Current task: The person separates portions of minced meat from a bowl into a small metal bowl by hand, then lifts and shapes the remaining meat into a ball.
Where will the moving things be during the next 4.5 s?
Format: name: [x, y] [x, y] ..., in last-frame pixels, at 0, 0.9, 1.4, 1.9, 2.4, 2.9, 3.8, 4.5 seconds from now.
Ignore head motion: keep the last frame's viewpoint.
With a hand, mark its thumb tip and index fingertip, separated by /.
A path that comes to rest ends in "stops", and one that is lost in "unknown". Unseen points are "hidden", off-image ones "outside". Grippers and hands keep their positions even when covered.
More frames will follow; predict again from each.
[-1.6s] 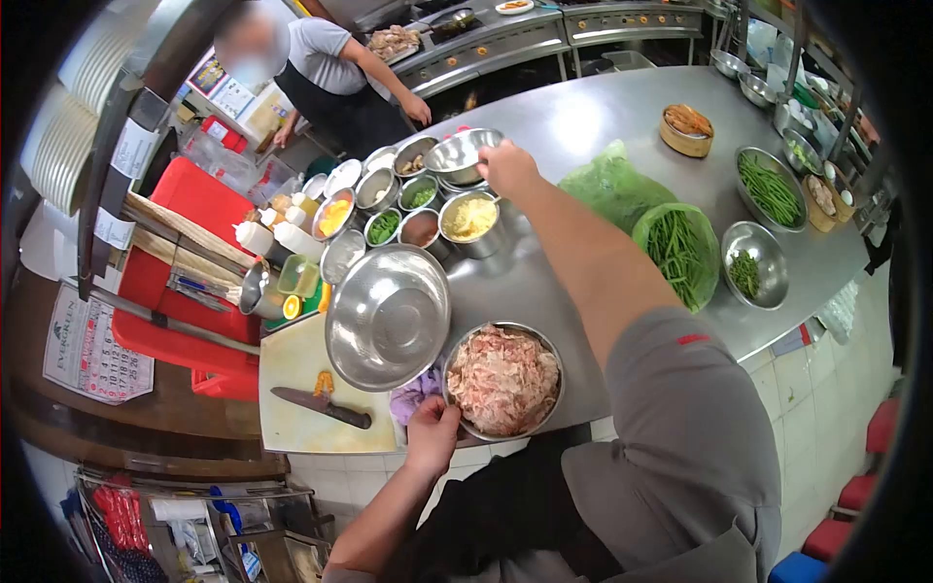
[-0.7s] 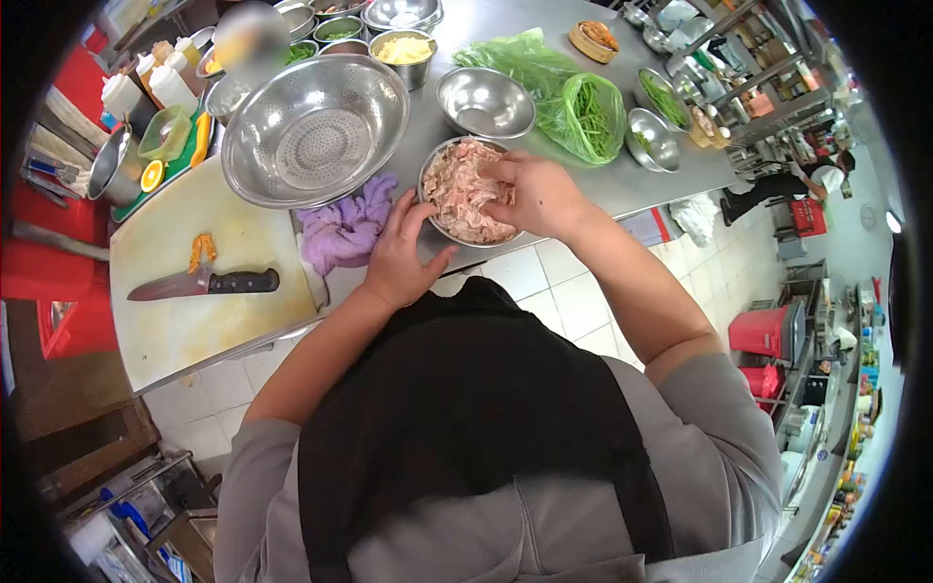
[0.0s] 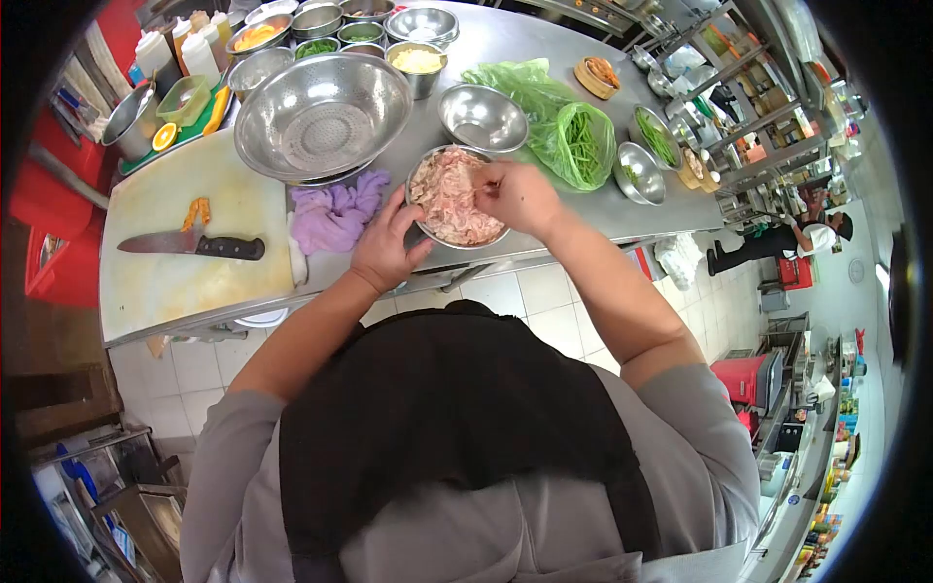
small lump of minced meat: hidden [509, 174] [519, 173] [516, 165] [514, 156] [511, 146] [516, 135] [530, 115]
right hand: [481, 200]/[480, 187] [497, 153]/[494, 159] [499, 164]/[499, 163] [467, 175]/[463, 161] [455, 184]/[449, 164] [499, 139]/[491, 135] [515, 117]/[511, 112] [529, 76]/[522, 102]

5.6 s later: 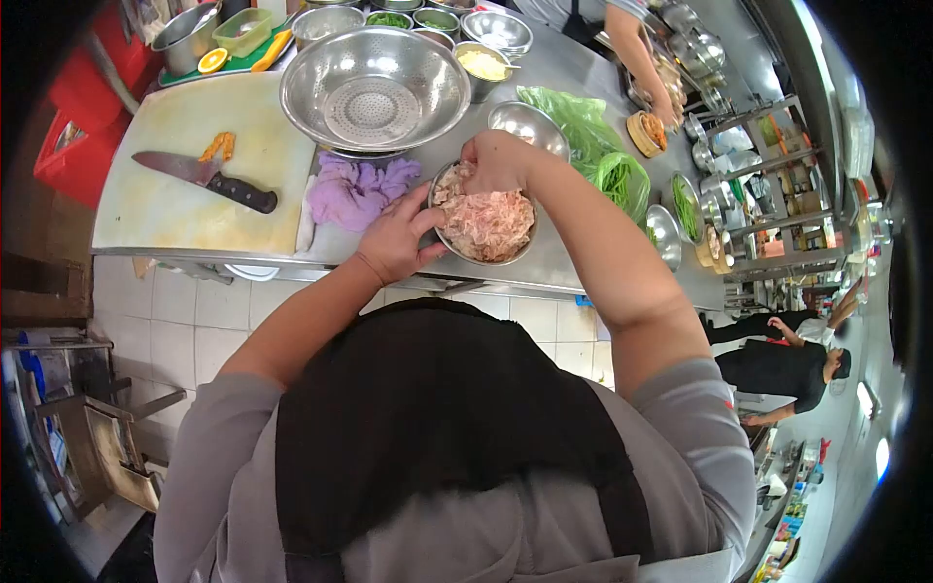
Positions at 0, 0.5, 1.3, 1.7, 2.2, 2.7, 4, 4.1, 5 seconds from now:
small lump of minced meat: hidden hidden hidden hidden [517, 147] hidden [534, 198] [552, 185] [559, 197]
right hand: [466, 191]/[469, 173] [451, 230]/[443, 193] [453, 205]/[450, 189] [451, 217]/[448, 204] [519, 166]/[508, 152] [514, 191]/[516, 188] [538, 174]/[526, 179] [557, 166]/[544, 173] [553, 199]/[551, 190]

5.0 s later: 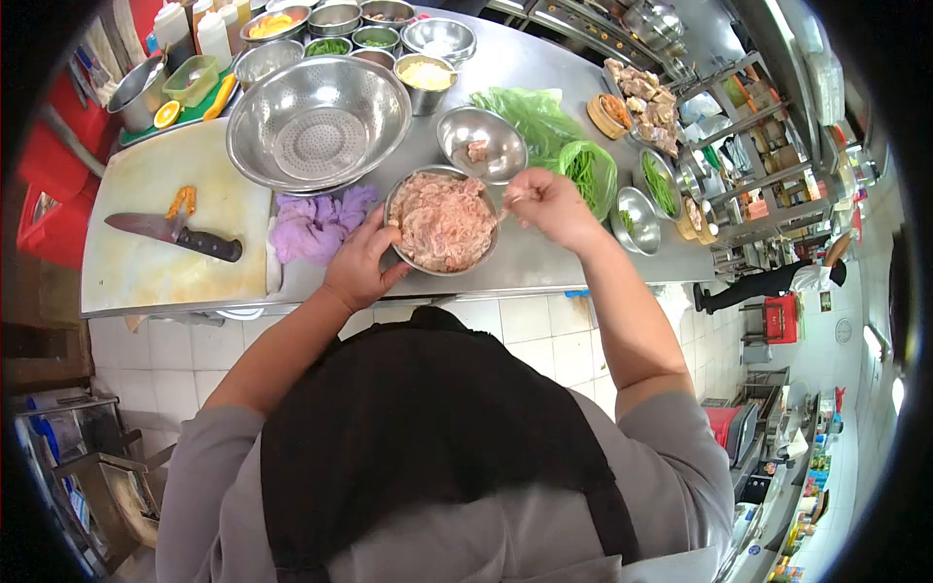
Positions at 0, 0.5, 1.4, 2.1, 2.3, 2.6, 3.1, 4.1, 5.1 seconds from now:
small lump of minced meat: [515, 200] [517, 174] [507, 140] [482, 165] stops
small lump of minced meat: hidden hidden hidden hidden hidden hidden hidden [528, 171] [500, 123]
right hand: [508, 204]/[506, 193] [521, 138]/[505, 147] [507, 126]/[496, 121] [493, 229]/[488, 195] [472, 259]/[479, 202] [478, 258]/[484, 205] [487, 238]/[478, 208] [506, 166]/[501, 169] [499, 117]/[492, 125]

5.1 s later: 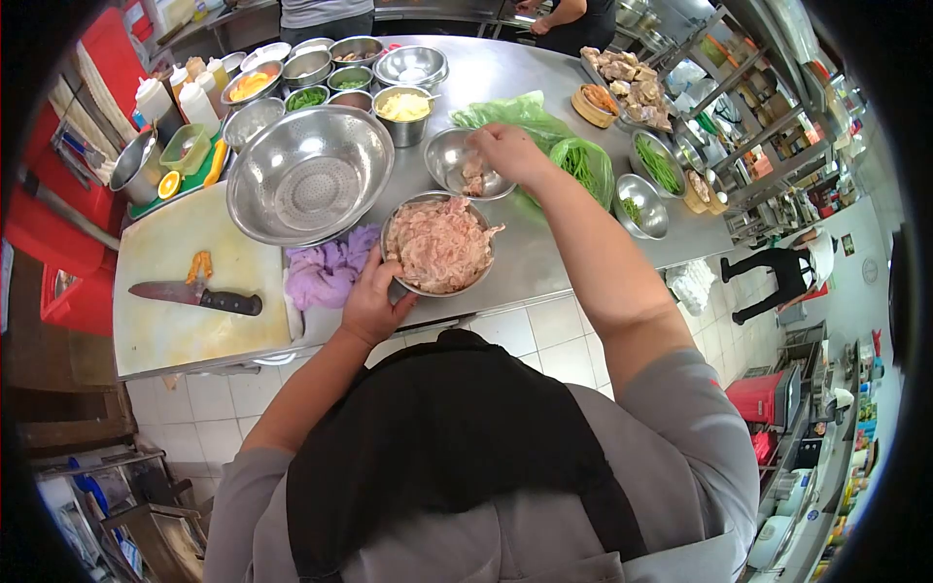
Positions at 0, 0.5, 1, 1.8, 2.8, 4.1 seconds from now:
small lump of minced meat: [475, 143] [450, 172] stops
right hand: [477, 136]/[473, 143] [484, 263]/[476, 221] [480, 261]/[477, 228] [478, 234]/[478, 217] [482, 229]/[470, 218] [474, 228]/[450, 215]

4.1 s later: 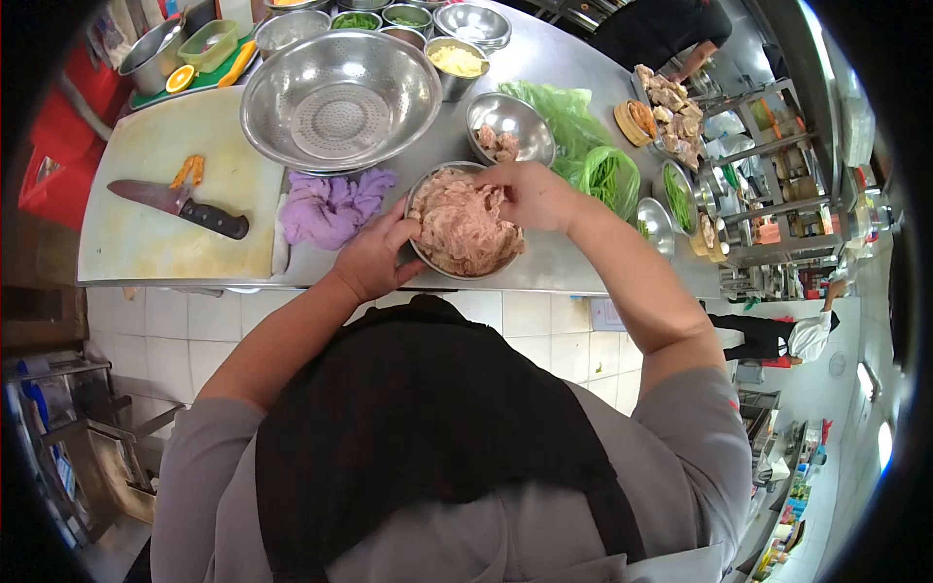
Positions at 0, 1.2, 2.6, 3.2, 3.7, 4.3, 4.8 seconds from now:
steel bowl of minced meat: [464, 220] [473, 242] [470, 226] stops
small lump of minced meat: hidden [505, 225] [549, 203] [554, 197] [563, 188] [562, 155] [570, 129]
right hand: [504, 206]/[482, 185] [515, 232]/[494, 214] [550, 208]/[540, 197] [533, 191]/[536, 186] [570, 148]/[562, 167] [564, 128]/[551, 128] [582, 108]/[568, 107]

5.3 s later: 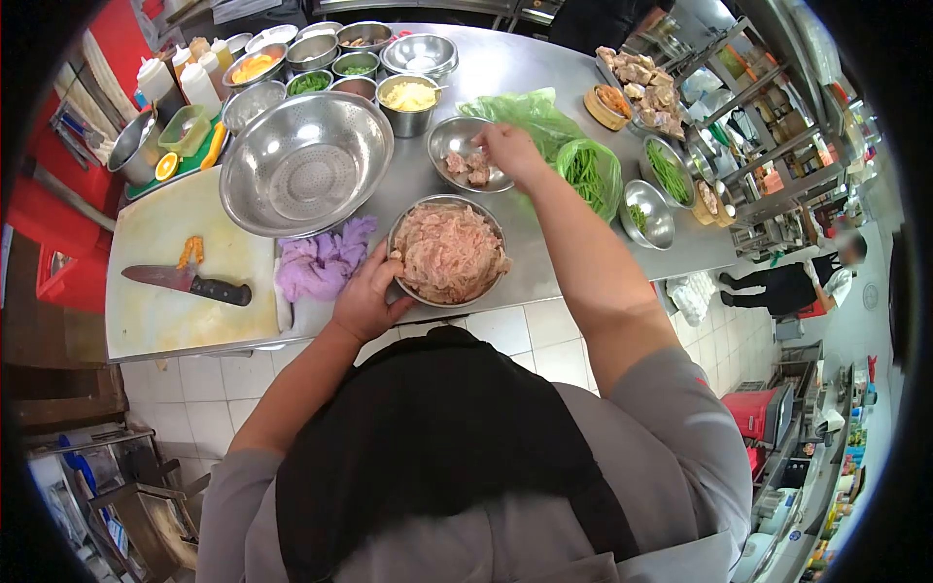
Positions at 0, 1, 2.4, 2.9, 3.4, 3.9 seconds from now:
steel bowl of minced meat: [446, 251] [444, 255] [472, 266] stops
left hand: [412, 299]/[401, 269] [413, 300]/[402, 272] [440, 302]/[433, 274] stops
right hand: [481, 125]/[478, 143] [434, 224]/[455, 210] [442, 257]/[438, 240] [451, 229]/[445, 218] [453, 233]/[454, 220] [445, 235]/[446, 222]

